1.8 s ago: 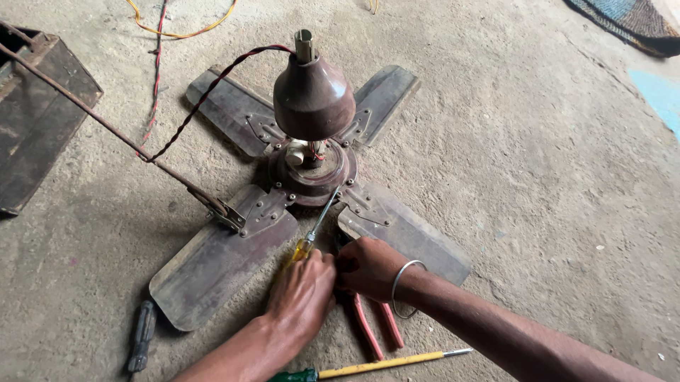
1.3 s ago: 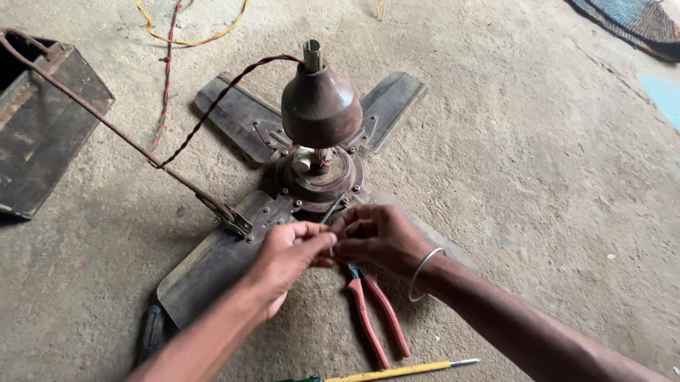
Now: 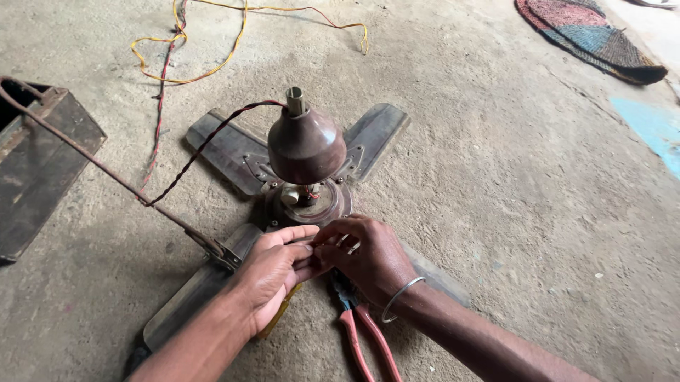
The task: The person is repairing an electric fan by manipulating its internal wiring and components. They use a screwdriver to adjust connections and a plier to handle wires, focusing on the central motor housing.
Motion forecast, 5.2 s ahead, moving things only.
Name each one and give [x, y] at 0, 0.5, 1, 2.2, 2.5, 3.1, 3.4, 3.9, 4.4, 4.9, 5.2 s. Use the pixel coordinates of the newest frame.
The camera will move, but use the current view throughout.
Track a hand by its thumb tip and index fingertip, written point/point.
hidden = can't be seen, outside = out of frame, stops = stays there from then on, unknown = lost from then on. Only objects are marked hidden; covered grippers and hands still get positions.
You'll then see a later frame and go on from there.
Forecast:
short thin wire piece: [313, 245] [326, 222] [329, 209] [315, 190] [316, 193] [319, 186] [317, 184] [319, 184] [318, 185] hidden hidden
left hand: [310, 247]/[321, 232] [288, 214]/[295, 215] [323, 201]/[308, 197] [299, 186]/[290, 190] [301, 188]/[291, 193] [294, 177]/[293, 184] [302, 182]/[299, 184] [297, 178]/[300, 186] [298, 173]/[294, 189] [313, 174]/[300, 181] [313, 173]/[304, 182]
right hand: [319, 253]/[319, 242] [339, 227]/[332, 222] [339, 210]/[335, 208] [326, 191]/[325, 193] [329, 192]/[323, 189] [331, 188]/[323, 186] [329, 185]/[321, 184] [331, 179]/[325, 179] [325, 180]/[319, 181] [323, 182]/[318, 184] [321, 183]/[320, 188]

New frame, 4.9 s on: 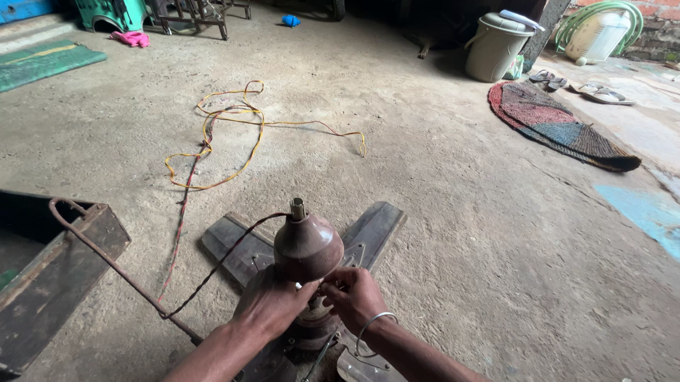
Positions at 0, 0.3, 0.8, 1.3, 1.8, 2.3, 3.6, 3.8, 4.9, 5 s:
brown fan canopy on downrod: [308, 247] [308, 251] [307, 260] [307, 253] [306, 251] [311, 254] [313, 255] [312, 255] [315, 266] [311, 264]
left hand: [314, 278]/[303, 284] [313, 278]/[306, 286] [304, 283]/[305, 284] [313, 284]/[311, 288] [301, 279]/[297, 287] [304, 281]/[298, 292] [298, 286]/[290, 286] [302, 287]/[292, 284] [302, 287]/[294, 298] [297, 290]/[290, 305]
right hand: [323, 285]/[319, 287] [322, 286]/[321, 291] [312, 297]/[317, 290] [317, 297]/[314, 286] [319, 296]/[315, 294] [323, 286]/[320, 291] [337, 287]/[331, 285] [337, 288]/[330, 284] [336, 287]/[332, 289] [335, 284]/[332, 269]

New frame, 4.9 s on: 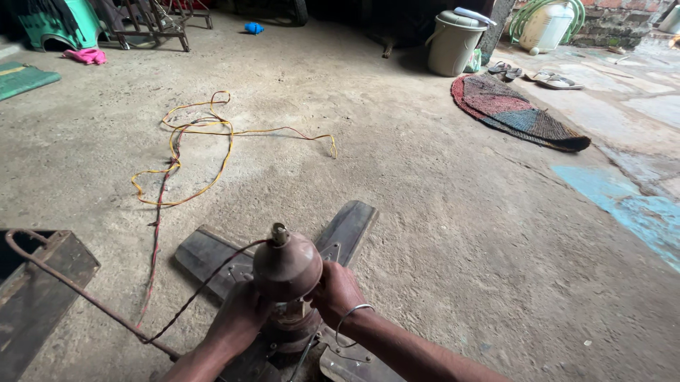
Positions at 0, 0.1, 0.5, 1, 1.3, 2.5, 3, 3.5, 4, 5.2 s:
brown fan canopy on downrod: [287, 267] [284, 266] [285, 267] [289, 265] [279, 262] [275, 264] stops
white cylindrical capacitor: [280, 309] [279, 310] [281, 310] [282, 311] [288, 312] hidden hidden hidden [304, 280] [300, 288]
left hand: [276, 290]/[270, 301] [272, 292]/[267, 309] [276, 295]/[267, 297] [276, 300]/[284, 295] [288, 299]/[285, 294] [294, 294]/[291, 282] [292, 291]/[290, 281] [292, 292]/[288, 297] [292, 288]/[287, 287] [282, 304]/[267, 314]
right hand: [309, 285]/[306, 287] [308, 282]/[304, 268] [315, 289]/[305, 283] [313, 290]/[308, 293] [307, 285]/[306, 282] [311, 292]/[306, 286] [312, 291]/[309, 290] [313, 290]/[308, 288] [303, 289]/[301, 282] [306, 291]/[298, 279]

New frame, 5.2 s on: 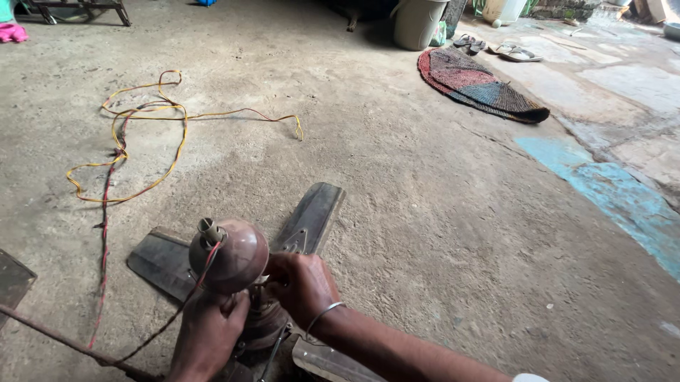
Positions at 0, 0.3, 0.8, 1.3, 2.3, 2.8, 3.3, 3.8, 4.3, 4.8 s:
left hand: [246, 296]/[231, 308] [237, 287]/[237, 277] [235, 289]/[242, 300] [225, 288]/[229, 297] [227, 282]/[225, 285] [225, 287]/[222, 282] [228, 291]/[227, 278] [227, 290]/[225, 287] [228, 293]/[229, 285] [230, 294]/[230, 285]
right hand: [270, 281]/[260, 270] [266, 286]/[261, 271] [258, 287]/[254, 282] [257, 291]/[265, 281] [259, 292]/[262, 273] [255, 294]/[259, 274] [258, 293]/[259, 270] stops

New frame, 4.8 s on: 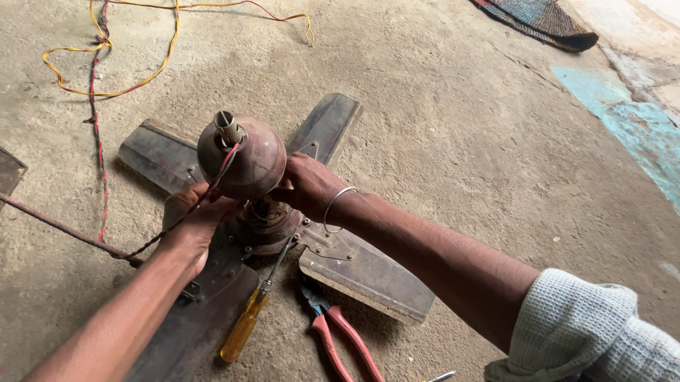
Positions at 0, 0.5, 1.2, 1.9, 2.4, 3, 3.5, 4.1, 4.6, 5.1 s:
left hand: [240, 197]/[239, 189] [239, 201]/[234, 178] [241, 193]/[238, 192] [244, 196]/[241, 193] [244, 196]/[242, 190] [242, 194]/[243, 200] [246, 195]/[244, 191] [236, 193]/[237, 205] [248, 192]/[246, 195] [238, 196]/[239, 198]

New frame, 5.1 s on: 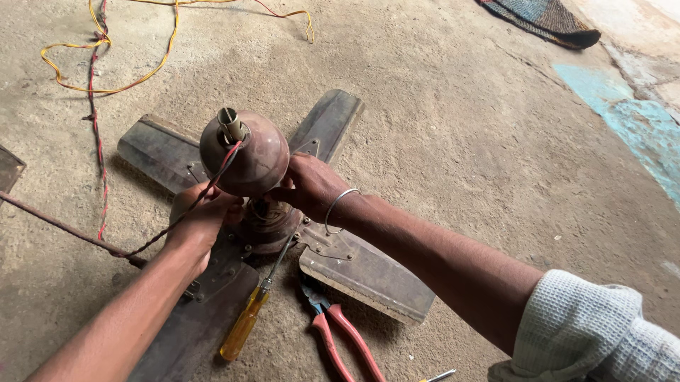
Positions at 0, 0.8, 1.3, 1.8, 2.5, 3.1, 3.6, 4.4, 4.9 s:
left hand: [237, 194]/[238, 196] [246, 190]/[243, 187] [245, 192]/[244, 185] [247, 193]/[245, 189] [243, 190]/[241, 195] [244, 194]/[247, 187] stops

